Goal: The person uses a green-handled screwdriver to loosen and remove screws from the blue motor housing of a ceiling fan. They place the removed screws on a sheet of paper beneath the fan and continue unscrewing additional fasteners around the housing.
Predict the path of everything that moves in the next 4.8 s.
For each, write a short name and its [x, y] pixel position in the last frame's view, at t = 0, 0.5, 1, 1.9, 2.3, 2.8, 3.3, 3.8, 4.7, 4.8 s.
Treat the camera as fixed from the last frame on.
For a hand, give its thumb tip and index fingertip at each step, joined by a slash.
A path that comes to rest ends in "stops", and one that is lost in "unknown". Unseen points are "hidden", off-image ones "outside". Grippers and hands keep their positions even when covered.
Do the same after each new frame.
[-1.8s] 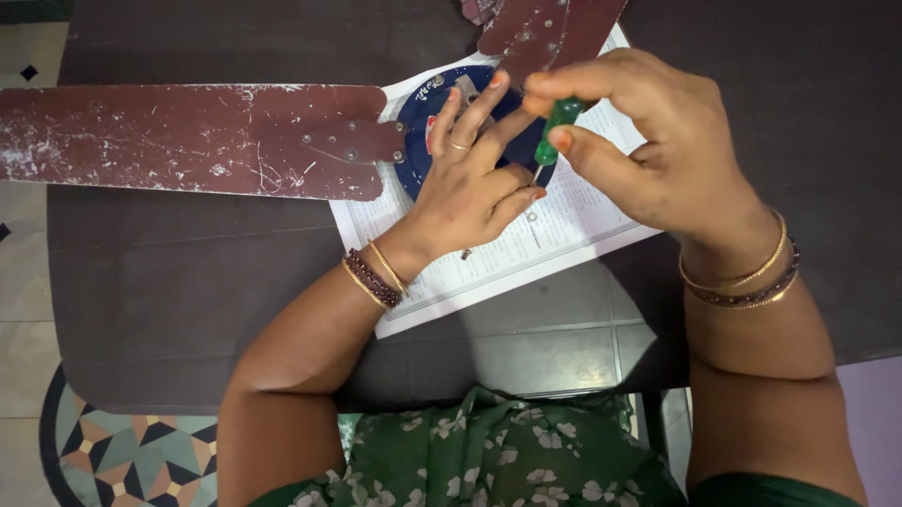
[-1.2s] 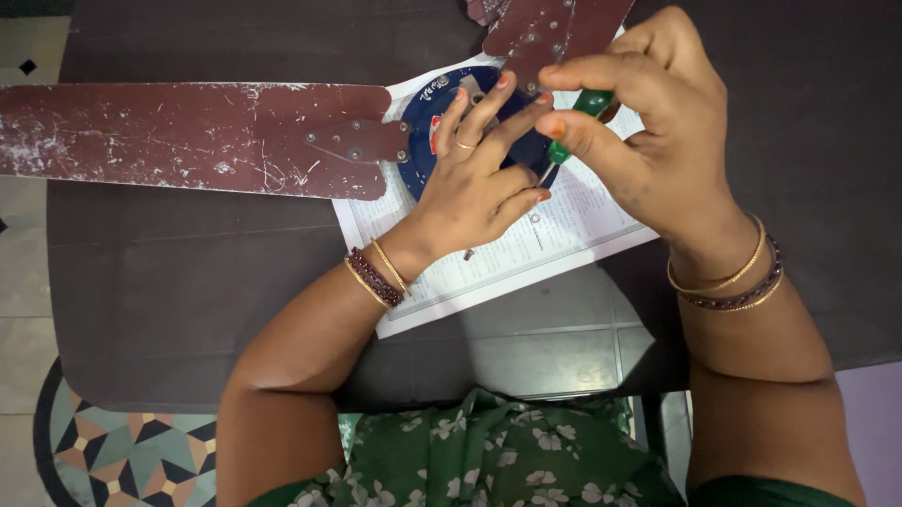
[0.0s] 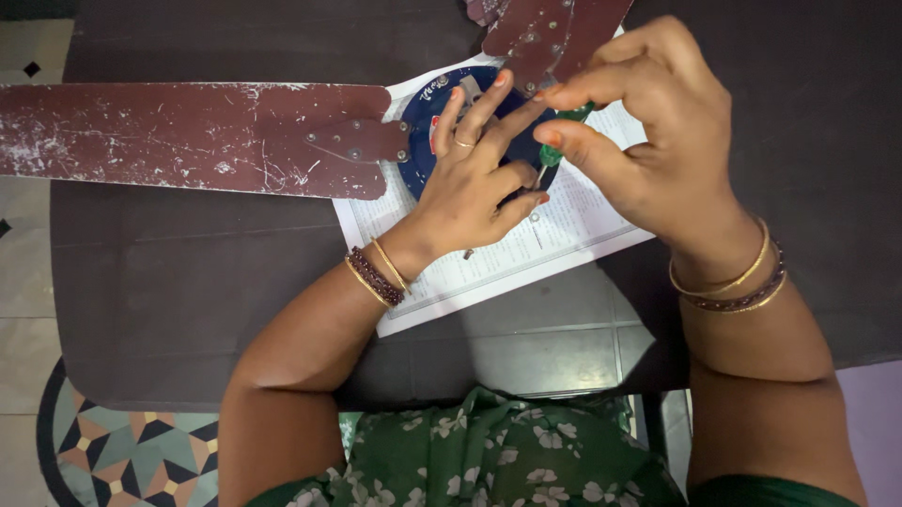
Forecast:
green-handled screwdriver: [558, 138] [551, 138] [563, 143] [572, 145] [562, 129] [556, 139] [555, 145] [566, 132] [587, 123] [584, 119]
right hand: [539, 137]/[564, 96] [558, 135]/[551, 98] [557, 124]/[575, 100] [574, 128]/[576, 101] [549, 133]/[571, 93] [573, 141]/[566, 110] [558, 135]/[565, 113] [542, 160]/[567, 106] [545, 122]/[587, 54] [556, 119]/[612, 57]

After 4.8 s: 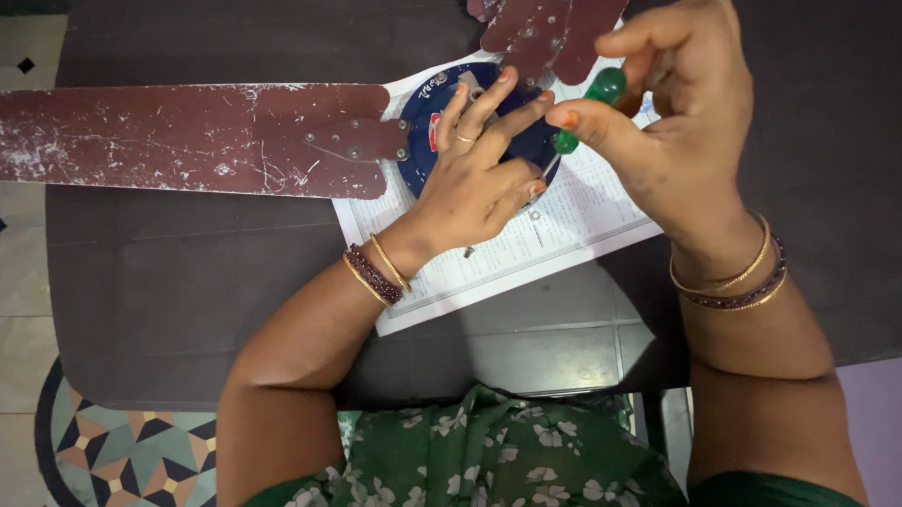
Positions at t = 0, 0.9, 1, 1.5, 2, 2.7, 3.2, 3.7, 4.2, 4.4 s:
green-handled screwdriver: [584, 117] [587, 123] [585, 122] [564, 133] [612, 102] [579, 126] [604, 93] [663, 100] [697, 104] [649, 130]
left hand: [538, 193]/[528, 196] [547, 198]/[533, 193] [552, 198]/[532, 191] [539, 193]/[544, 182] [515, 194]/[531, 190] [528, 178]/[534, 150] [527, 178]/[522, 175] [523, 204]/[532, 178] [525, 237]/[535, 184] [528, 234]/[536, 177]
right hand: [555, 117]/[612, 54] [555, 135]/[578, 78] [555, 133]/[579, 78] [559, 140]/[557, 89] [609, 105]/[637, 52] [588, 114]/[606, 68] [641, 78]/[638, 43] [647, 46]/[646, 63] [645, 115]/[653, 119] [613, 159]/[644, 147]

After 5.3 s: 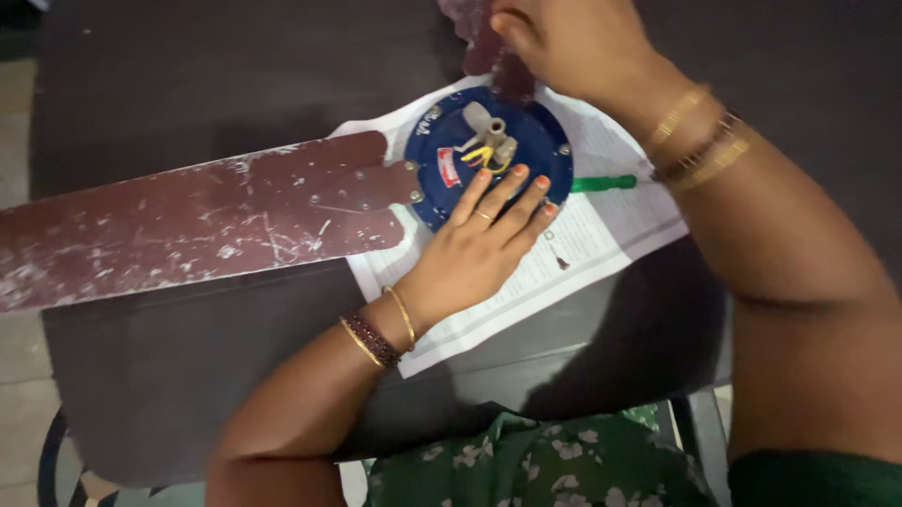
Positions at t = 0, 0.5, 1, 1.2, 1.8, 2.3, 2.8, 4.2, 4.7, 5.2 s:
maroon patterned cloth: [465, 20] [570, 71] [692, 131] [646, 175] [623, 176] [592, 164] [582, 180] [656, 206] [579, 176] [626, 205]
left hand: [520, 245]/[549, 203] [538, 262]/[554, 221] [534, 251]/[547, 219] [539, 254]/[539, 239] [511, 244]/[539, 196] [525, 244]/[522, 235] [506, 247]/[532, 211] [526, 242]/[537, 187] [530, 240]/[535, 182] [514, 234]/[534, 178]

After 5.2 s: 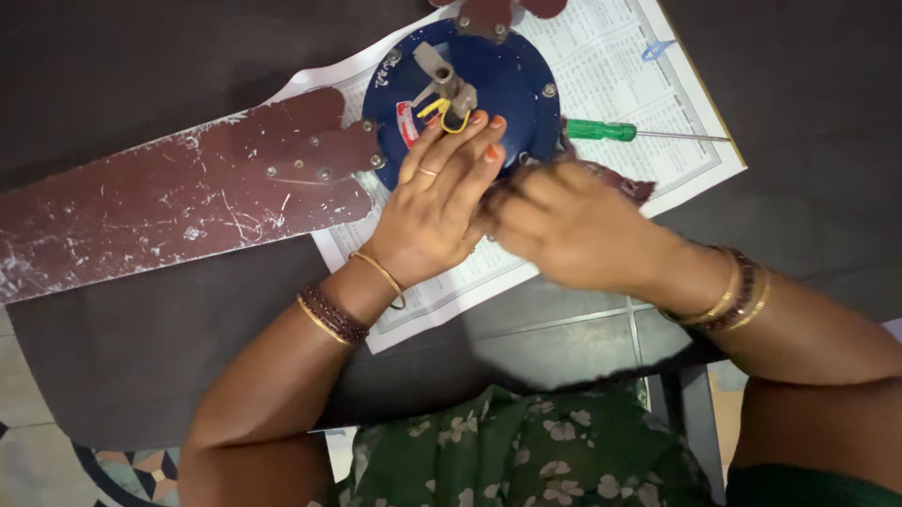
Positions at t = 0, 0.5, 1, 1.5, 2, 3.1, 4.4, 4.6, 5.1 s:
green-handled screwdriver: [620, 132] [620, 132] [620, 132] [620, 132] [620, 132] [620, 132] [620, 132] [567, 127] [571, 196]
maroon patterned cloth: [609, 179] [616, 166] [543, 169] [554, 232] [591, 185] [556, 144] [683, 249] [708, 186] [708, 186]
left hand: [485, 205]/[498, 145] [487, 203]/[502, 142] [491, 214]/[502, 134] [484, 213]/[500, 144] [493, 217]/[501, 146] [482, 215]/[498, 147] [508, 222]/[519, 184] [529, 282]/[552, 250] [523, 280]/[530, 263]
right hand: [523, 236]/[498, 219] [528, 234]/[502, 212] [554, 194]/[554, 180] [547, 210]/[508, 186] [510, 246]/[485, 227] [541, 221]/[516, 198] [599, 147]/[586, 106] [595, 142]/[562, 95] [576, 206]/[570, 183]

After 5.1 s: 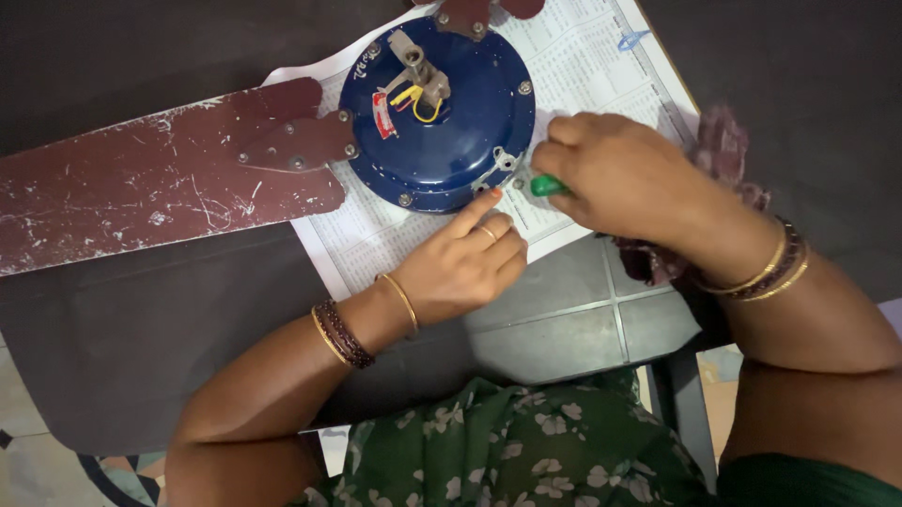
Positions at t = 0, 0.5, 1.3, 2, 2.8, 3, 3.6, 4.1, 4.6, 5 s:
green-handled screwdriver: [550, 184] [520, 210] [485, 199] [501, 182] [513, 163] [521, 167] [559, 156] stops
small metal screw: hidden hidden [457, 189] [459, 186] [479, 189] [486, 183] [506, 166] hidden hidden hidden
small metal washer: [519, 183] [509, 193] [485, 178] [492, 179] [501, 164] hidden hidden hidden hidden hidden
left hand: [504, 268]/[511, 252] [447, 181]/[454, 163] [450, 186]/[454, 171] [454, 184]/[456, 169] [466, 191]/[485, 171] [481, 191]/[501, 168] [500, 169]/[494, 171] [509, 180]/[502, 179] [498, 182]/[507, 171] [495, 173]/[503, 165]
right hand: [557, 195]/[550, 172] [540, 195]/[520, 187] [512, 194]/[498, 177] [514, 189]/[501, 172] [520, 177]/[506, 157] [528, 176]/[505, 158] [532, 178]/[508, 160] [530, 180]/[513, 160] [529, 180]/[512, 162] [511, 177]/[509, 160]

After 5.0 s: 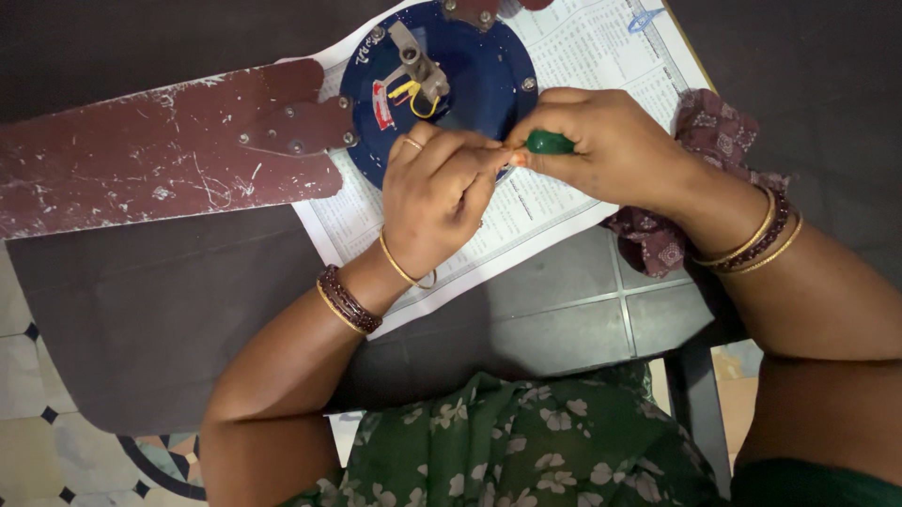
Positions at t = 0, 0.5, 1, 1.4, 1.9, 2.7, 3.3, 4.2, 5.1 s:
green-handled screwdriver: [550, 142] [547, 145] [547, 147] [644, 76] outside [623, 148] [617, 155] [576, 101] [577, 120]
left hand: [497, 163]/[505, 155] [497, 169]/[510, 162] [498, 172]/[503, 167] [502, 171]/[499, 167] [491, 173]/[495, 144] [493, 180]/[496, 151] [495, 178]/[497, 155] [501, 176]/[499, 156] [498, 185]/[486, 172]
right hand: [515, 166]/[513, 149] [523, 168]/[515, 148] [524, 171]/[513, 155] [582, 82]/[605, 61] outside [586, 170]/[588, 141] [582, 175]/[578, 153] [537, 133]/[540, 105] [541, 157]/[548, 110]

